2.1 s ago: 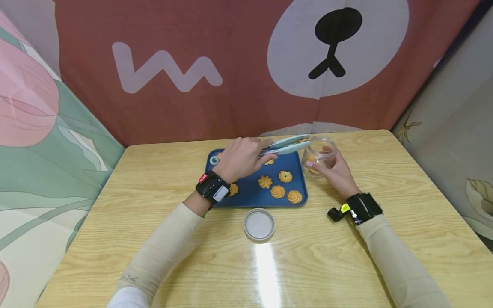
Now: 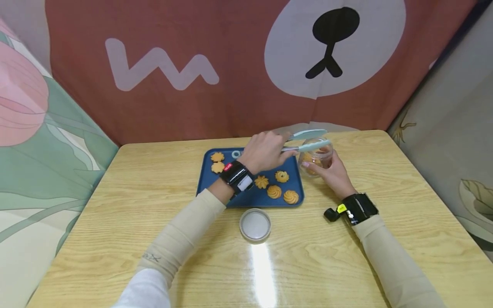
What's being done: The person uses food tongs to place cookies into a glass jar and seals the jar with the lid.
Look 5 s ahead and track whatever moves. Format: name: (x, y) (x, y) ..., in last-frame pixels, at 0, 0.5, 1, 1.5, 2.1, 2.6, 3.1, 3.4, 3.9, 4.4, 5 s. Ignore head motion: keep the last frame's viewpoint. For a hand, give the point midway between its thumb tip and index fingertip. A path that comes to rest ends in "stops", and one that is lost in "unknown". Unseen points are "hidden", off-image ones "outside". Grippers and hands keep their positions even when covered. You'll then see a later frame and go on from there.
light blue food tongs: (290, 144) (279, 143) (255, 155) (236, 172) (231, 184) (233, 187) (232, 188) (230, 187) (233, 186) stops
left hand: (295, 146) (289, 140) (264, 155) (246, 172) (241, 188) (244, 189) (243, 188) (241, 189) (244, 189) stops

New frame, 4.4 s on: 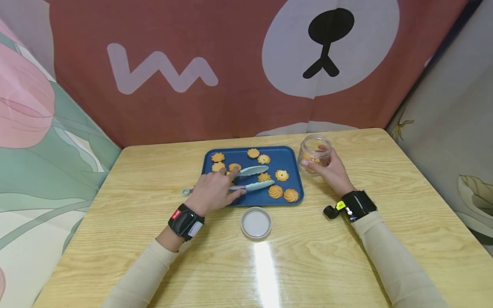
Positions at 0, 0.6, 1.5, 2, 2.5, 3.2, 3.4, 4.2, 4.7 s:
light blue food tongs: (233, 182) (235, 184) (235, 179) (244, 171) (252, 164) (275, 150) (280, 147) (283, 146) (286, 148)
star-shaped cookie: (264, 178) (265, 176) (266, 171) (274, 162) (284, 152) (307, 140) (311, 137) stops
left hand: (245, 181) (245, 184) (245, 182) (253, 173) (262, 163) (286, 150) (290, 148) (294, 145) (294, 138)

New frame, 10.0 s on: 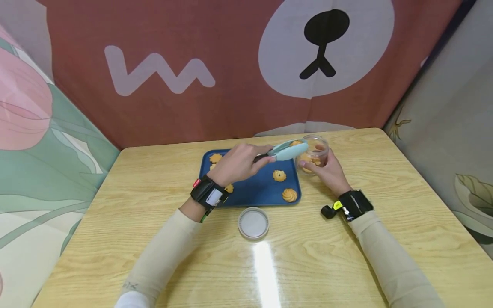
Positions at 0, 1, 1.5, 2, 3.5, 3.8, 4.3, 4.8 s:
light blue food tongs: (267, 156) (286, 147) (287, 147) (283, 148) (252, 179) stops
round swirl cookie: (296, 144) (314, 138) hidden hidden hidden hidden hidden hidden
left hand: (277, 156) (297, 147) (297, 146) (293, 147) (262, 177) (264, 179) stops

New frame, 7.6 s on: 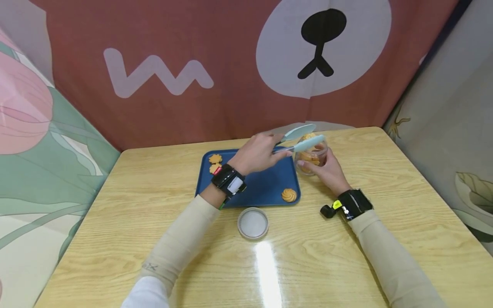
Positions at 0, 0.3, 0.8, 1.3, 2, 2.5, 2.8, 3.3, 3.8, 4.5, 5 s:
light blue food tongs: (283, 145) (285, 144) (285, 146) (283, 147) (267, 163) (256, 185) (254, 191) (254, 193) (252, 193) (253, 188) (258, 179)
round swirl cookie: (289, 195) (289, 195) (289, 195) (289, 195) (289, 195) (289, 195) (289, 195) (288, 192) (287, 190) (287, 182) (291, 170)
left hand: (291, 147) (292, 147) (293, 148) (291, 148) (276, 164) (268, 185) (268, 191) (266, 195) (266, 195) (265, 190) (269, 180)

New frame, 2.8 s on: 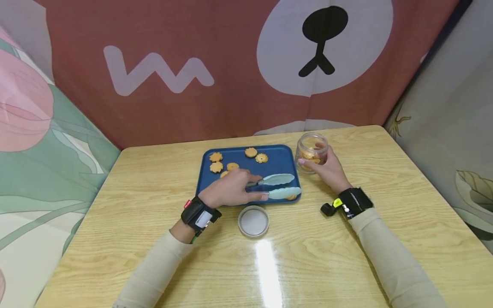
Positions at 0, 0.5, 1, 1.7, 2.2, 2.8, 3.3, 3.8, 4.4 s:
light blue food tongs: (255, 189) (254, 191) (253, 191) (254, 186) (259, 177) (272, 155) (280, 149) (286, 146) (282, 146)
round swirl cookie: (290, 195) (289, 190) (288, 188) (288, 180) (292, 168) (305, 144) (310, 139) hidden hidden
left hand: (268, 190) (267, 193) (266, 193) (265, 188) (270, 178) (283, 156) (291, 149) (296, 145) (291, 145)

